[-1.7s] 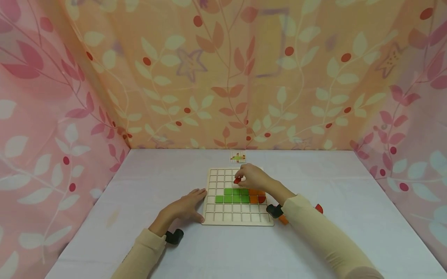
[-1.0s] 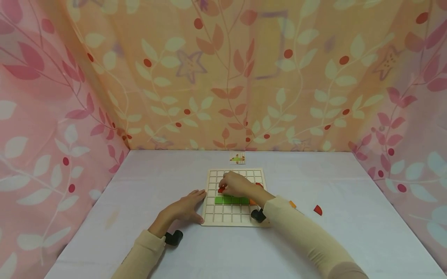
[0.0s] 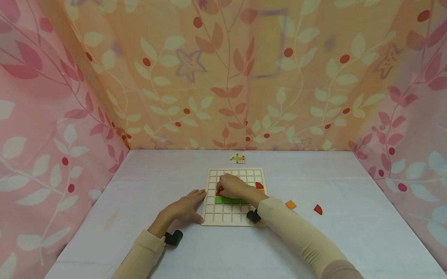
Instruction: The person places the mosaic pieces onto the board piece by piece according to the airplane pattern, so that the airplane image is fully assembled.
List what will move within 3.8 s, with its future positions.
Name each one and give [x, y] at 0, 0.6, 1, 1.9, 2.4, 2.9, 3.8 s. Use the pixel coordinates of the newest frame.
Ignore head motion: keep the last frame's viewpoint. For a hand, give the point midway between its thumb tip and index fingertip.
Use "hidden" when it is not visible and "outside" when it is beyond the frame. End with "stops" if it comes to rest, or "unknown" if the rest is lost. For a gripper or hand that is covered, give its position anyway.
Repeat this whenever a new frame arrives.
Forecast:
right hand: [217, 195] [217, 194] [226, 188] [278, 193] [304, 203] [316, 211] [316, 211]

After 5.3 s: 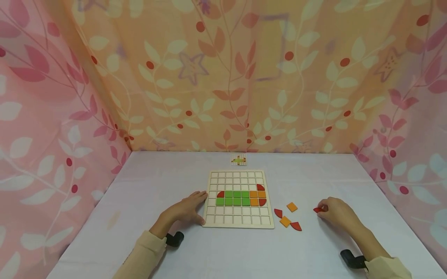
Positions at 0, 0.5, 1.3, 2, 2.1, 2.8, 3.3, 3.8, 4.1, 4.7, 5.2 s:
red quarter-circle mosaic piece: [320, 209] [319, 209] [306, 203] [281, 191] [277, 189] [250, 187] [233, 190] [223, 192] [217, 197] [212, 200] [211, 201]
right hand: [319, 214] [319, 213] [306, 207] [279, 195] [275, 193] [249, 191] [232, 193] [219, 196] [215, 198] [210, 204] [210, 204]

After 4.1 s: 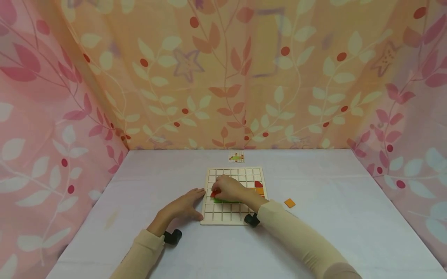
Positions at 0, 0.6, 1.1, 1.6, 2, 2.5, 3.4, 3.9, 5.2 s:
right hand: [212, 196] [208, 202] [208, 202] [207, 201] [217, 194] [240, 193] [284, 206] [290, 208] [290, 207]

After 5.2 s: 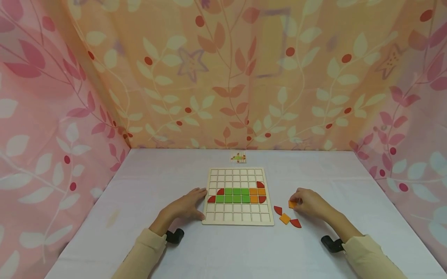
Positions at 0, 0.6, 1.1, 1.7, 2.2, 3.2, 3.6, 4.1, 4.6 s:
orange square mosaic piece: [293, 204] [288, 200] [275, 188] [255, 181] [243, 181] [237, 184] stops
right hand: [292, 208] [287, 203] [274, 190] [253, 182] [241, 183] [235, 186] stops

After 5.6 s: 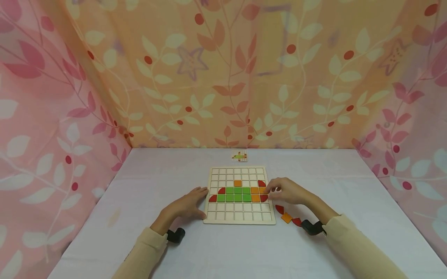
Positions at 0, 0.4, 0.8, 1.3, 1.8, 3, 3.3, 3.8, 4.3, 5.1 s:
red quarter-circle mosaic piece: [280, 209] [281, 210] [286, 205] [289, 203] [290, 204] [292, 205] [292, 204] [292, 203] [289, 195] [282, 182]
right hand: [267, 197] [279, 212] [283, 210] [288, 205] [288, 207] [290, 210] [291, 210] [291, 207] [288, 200] [280, 185]

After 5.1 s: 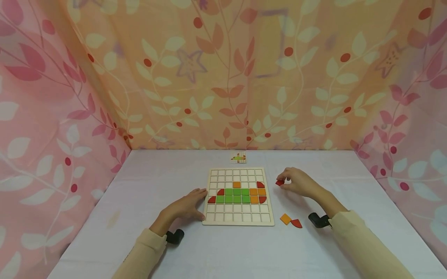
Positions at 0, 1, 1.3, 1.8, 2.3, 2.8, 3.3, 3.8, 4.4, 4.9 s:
red quarter-circle mosaic piece: [280, 183] [258, 172] [251, 172] [240, 174] [236, 177] stops
right hand: [278, 186] [256, 175] [250, 176] [238, 177] [235, 181] [235, 181] [235, 180] [239, 177] [259, 186] [274, 203]

